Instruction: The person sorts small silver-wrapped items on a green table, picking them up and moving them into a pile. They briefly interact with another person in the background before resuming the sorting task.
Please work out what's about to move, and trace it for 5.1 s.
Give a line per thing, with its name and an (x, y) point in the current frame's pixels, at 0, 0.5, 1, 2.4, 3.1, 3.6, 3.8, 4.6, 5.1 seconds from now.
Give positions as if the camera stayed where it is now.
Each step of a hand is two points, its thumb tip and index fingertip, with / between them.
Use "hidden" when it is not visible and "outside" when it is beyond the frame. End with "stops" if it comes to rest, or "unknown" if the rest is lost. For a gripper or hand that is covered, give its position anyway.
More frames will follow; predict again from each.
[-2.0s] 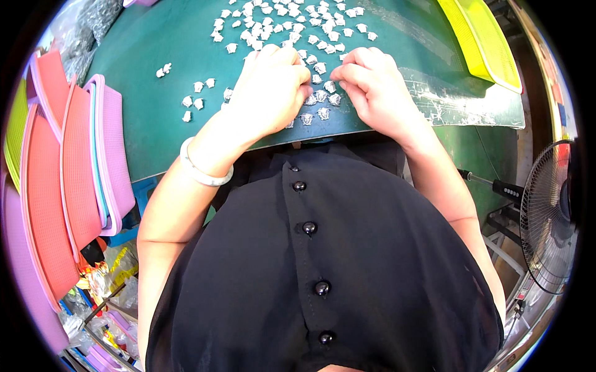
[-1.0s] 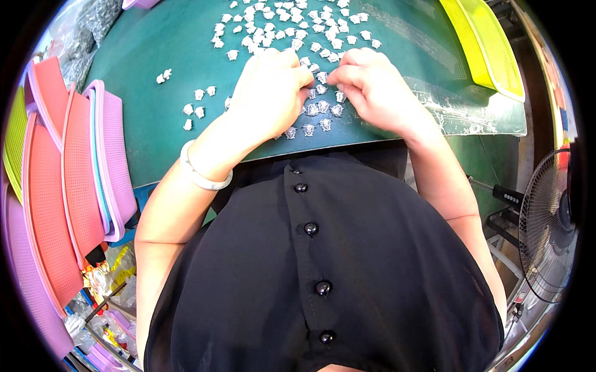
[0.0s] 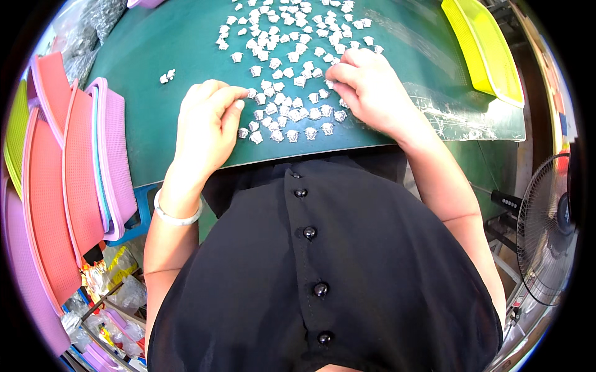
small silver piece: hidden hidden hidden (343, 87) (358, 78) hidden hidden hidden hidden
small silver piece: (344, 102) (344, 102) (344, 102) (344, 102) (344, 102) (347, 104) (358, 96) hidden hidden
small silver piece: (327, 111) (327, 111) (327, 111) (327, 111) (327, 111) (327, 111) (327, 111) (327, 111) (343, 110)
small silver piece: hidden hidden hidden (300, 86) (291, 73) (280, 97) hidden hidden hidden
left hand: (236, 103)/(242, 95) (274, 89)/(277, 80) (300, 85)/(294, 75) (290, 85)/(293, 76) (289, 77)/(279, 75) (265, 93)/(278, 85) (271, 105)/(282, 101) (299, 114)/(306, 106) (320, 114)/(307, 108)
right hand: (338, 84)/(334, 78) (327, 73)/(323, 64) (327, 64)/(326, 60) (352, 87)/(344, 76) (361, 83)/(361, 78) (352, 110)/(344, 97) (360, 100)/(359, 94) (347, 106)/(350, 101) (348, 115)/(347, 102)

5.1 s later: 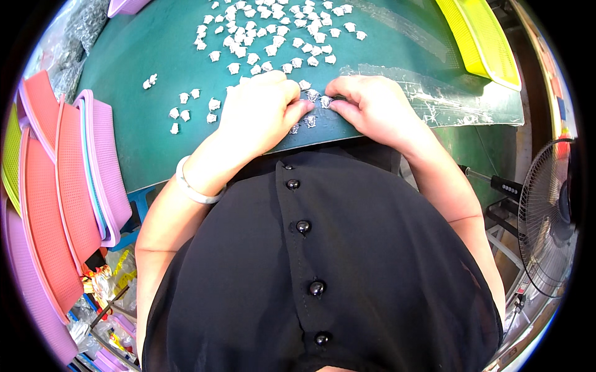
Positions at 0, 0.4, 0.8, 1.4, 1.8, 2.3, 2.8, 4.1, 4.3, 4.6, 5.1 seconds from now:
small silver piece: (326, 100) (326, 100) (344, 72) hidden hidden hidden hidden hidden hidden hidden hidden
handful of silver pieces: hidden hidden hidden (229, 118) (209, 141) (201, 126) (194, 155) (215, 173) (219, 175) (223, 176) (225, 176)
left hand: (303, 107)/(289, 102) (295, 106)/(300, 91) (297, 106)/(291, 98) (231, 103)/(241, 91) (205, 118)/(221, 115) (174, 101)/(205, 96) (191, 135)/(204, 123) (216, 147)/(230, 142) (221, 150)/(235, 145) (225, 151)/(239, 146) (228, 150)/(242, 147)
right hand: (333, 105)/(331, 92) (326, 108)/(329, 95) (342, 80)/(351, 79) (313, 102)/(324, 90) (323, 75)/(332, 74) (215, 79)/(206, 79) (301, 93)/(289, 93) (316, 125)/(317, 109) (314, 125)/(316, 112) (319, 120)/(323, 113) (300, 129)/(303, 115)

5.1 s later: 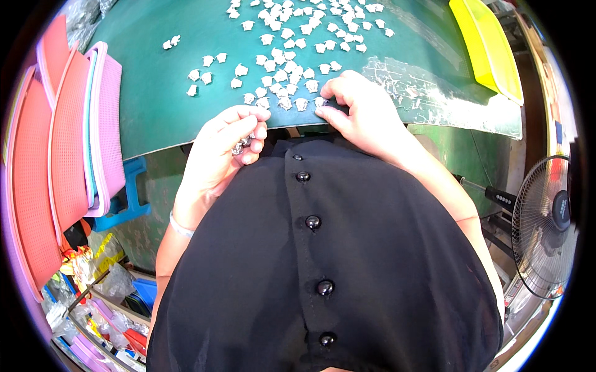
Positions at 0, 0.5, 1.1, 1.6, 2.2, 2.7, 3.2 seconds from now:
small silver piece: (302, 104) (302, 104) (302, 104) (302, 104) (302, 106) (302, 107) (281, 123)
handful of silver pieces: (242, 144) (240, 148) hidden hidden (275, 147) (259, 164) (284, 143)
left hand: (250, 117)/(265, 117) (251, 118)/(263, 115) (256, 125)/(264, 121) (263, 129)/(272, 126) (249, 98)/(297, 109) (259, 144)/(282, 139) (270, 113)/(295, 113)
right hand: (324, 108)/(329, 96) (345, 76)/(341, 71) (317, 93)/(314, 81) (326, 93)/(324, 76) (280, 148)/(269, 133) (307, 113)/(301, 98) (293, 134)/(287, 118)

